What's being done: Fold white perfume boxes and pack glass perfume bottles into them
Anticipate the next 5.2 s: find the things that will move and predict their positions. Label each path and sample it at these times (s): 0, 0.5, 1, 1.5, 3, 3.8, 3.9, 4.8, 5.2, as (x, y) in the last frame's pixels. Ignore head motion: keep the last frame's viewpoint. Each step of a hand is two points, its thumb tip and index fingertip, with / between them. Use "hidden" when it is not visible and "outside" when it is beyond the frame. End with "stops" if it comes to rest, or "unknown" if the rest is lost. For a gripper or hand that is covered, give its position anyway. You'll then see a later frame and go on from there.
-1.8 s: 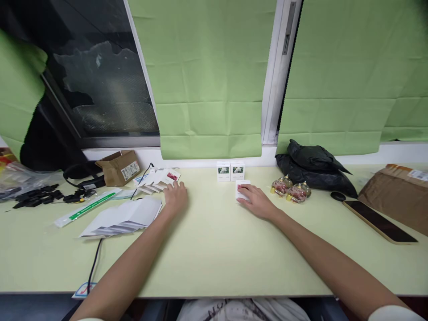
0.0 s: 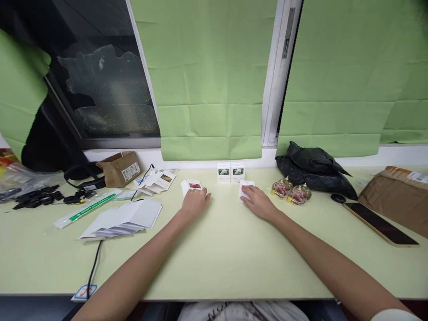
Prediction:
white perfume box with red picture: (193, 187) (214, 195) (215, 201) (227, 202) (222, 203) (223, 200) (224, 200) (229, 200) (229, 200)
left hand: (209, 194)/(205, 196) (226, 199)/(220, 208) (213, 192)/(209, 192) (217, 201)/(225, 196) (215, 199)/(221, 200) (217, 198)/(220, 194) (217, 198)/(221, 194) (222, 208)/(231, 196) (223, 211)/(231, 197)
right hand: (243, 197)/(241, 192) (243, 197)/(241, 192) (241, 199)/(238, 191) (236, 203)/(233, 198) (233, 207)/(227, 204) (235, 207)/(228, 197) (237, 206)/(228, 197) (243, 208)/(233, 199) (241, 210)/(234, 200)

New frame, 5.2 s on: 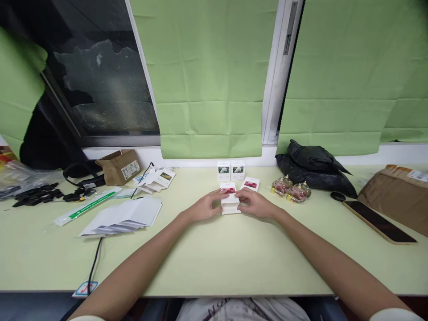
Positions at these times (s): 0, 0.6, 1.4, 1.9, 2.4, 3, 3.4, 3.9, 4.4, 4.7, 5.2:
left hand: (223, 208)/(231, 195) (223, 209)/(230, 195) (221, 205)/(231, 195) (221, 207)/(233, 195) (223, 208)/(234, 196) (228, 208)/(232, 195) (227, 202)/(233, 196) (229, 205)/(233, 196) (227, 205)/(232, 196) (227, 205)/(232, 196) (224, 197)/(220, 193)
right hand: (241, 208)/(234, 198) (239, 212)/(233, 199) (238, 211)/(233, 199) (238, 204)/(235, 200) (241, 204)/(236, 201) (237, 209)/(236, 201) (237, 204)/(235, 198) (235, 205)/(234, 200) (236, 204)/(235, 201) (236, 205)/(234, 200) (240, 195)/(240, 191)

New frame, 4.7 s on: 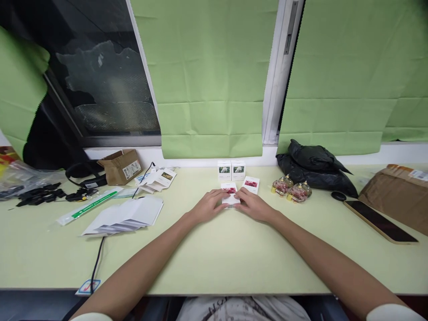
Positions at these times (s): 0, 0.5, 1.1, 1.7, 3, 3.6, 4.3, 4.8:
left hand: (228, 204)/(233, 196) (224, 196)/(220, 193) (225, 197)/(222, 195) (223, 196)/(215, 178) (221, 190)/(218, 180) (221, 194)/(223, 184) (222, 196)/(226, 188) (222, 191)/(223, 189)
right hand: (236, 205)/(235, 200) (241, 194)/(240, 191) (240, 197)/(238, 197) (239, 195)/(236, 189) (238, 195)/(233, 181) (239, 197)/(231, 186) (247, 191)/(237, 186) (242, 192)/(236, 188)

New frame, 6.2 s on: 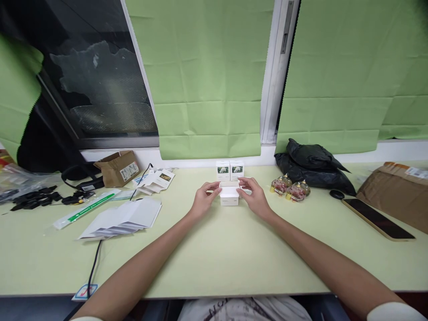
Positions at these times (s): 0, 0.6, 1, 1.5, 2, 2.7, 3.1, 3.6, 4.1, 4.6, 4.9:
white perfume box with red picture: (245, 185) (245, 185) (244, 187) (243, 188) (244, 192) (244, 190) (235, 197) (235, 200) (233, 197) stops
white perfume box with red picture: (229, 195) (229, 193) (228, 194) (215, 187) stops
left hand: (220, 188)/(220, 184) (214, 187)/(217, 179) (227, 201)/(220, 184) (214, 192)/(211, 186) (209, 186)/(199, 176) (227, 204)/(229, 198) (229, 202)/(226, 183) (229, 200)/(227, 188) (225, 197)/(225, 191) (226, 197)/(227, 193) (227, 198)/(226, 198)
right hand: (239, 189)/(238, 179) (243, 186)/(242, 179) (248, 184)/(247, 177) (245, 190)/(242, 190) (247, 187)/(248, 183) (246, 188)/(251, 175) (243, 195)/(240, 179) (242, 195)/(240, 179) (245, 186)/(239, 185) (243, 188)/(240, 188) (242, 189)/(239, 192)

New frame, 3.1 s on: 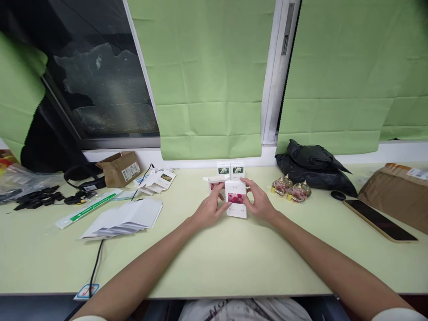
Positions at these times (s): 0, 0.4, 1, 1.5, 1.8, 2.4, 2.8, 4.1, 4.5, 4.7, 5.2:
left hand: (229, 203)/(227, 184) (229, 200)/(228, 189) (226, 197)/(225, 191) (227, 198)/(228, 193) (228, 198)/(227, 198) (224, 196)/(226, 195) (216, 195)/(223, 191) (218, 195)/(225, 189) (214, 195)/(225, 192) (213, 193)/(223, 194) (223, 196)/(226, 193)
right hand: (244, 196)/(241, 179) (243, 196)/(241, 179) (245, 186)/(240, 186) (244, 188)/(241, 189) (243, 189)/(240, 192) (243, 191)/(240, 195) (241, 197)/(235, 198) (243, 187)/(240, 188) (241, 189)/(239, 188) (240, 192)/(237, 189) (241, 194)/(235, 194)

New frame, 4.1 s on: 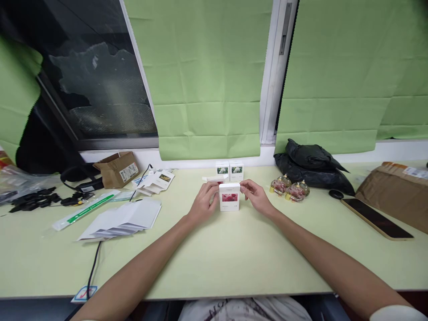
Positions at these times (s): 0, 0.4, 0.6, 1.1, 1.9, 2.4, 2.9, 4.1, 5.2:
white perfume box with red picture: (229, 197) (230, 199) (229, 201) (229, 201) (230, 201) (230, 202) (230, 201) (245, 187) (244, 185)
left hand: (217, 195)/(225, 189) (213, 195)/(224, 192) (212, 193)/(222, 194) (222, 195)/(225, 193) (223, 196)/(226, 196) (224, 195)/(226, 196) (226, 197)/(227, 197) (214, 190)/(208, 180) (213, 192)/(211, 183)
right hand: (242, 187)/(239, 188) (240, 189)/(238, 188) (239, 192)/(236, 189) (240, 194)/(235, 193) (236, 194)/(233, 193) (235, 195)/(234, 196) (234, 195)/(233, 198) (246, 184)/(245, 180) (247, 189)/(248, 182)

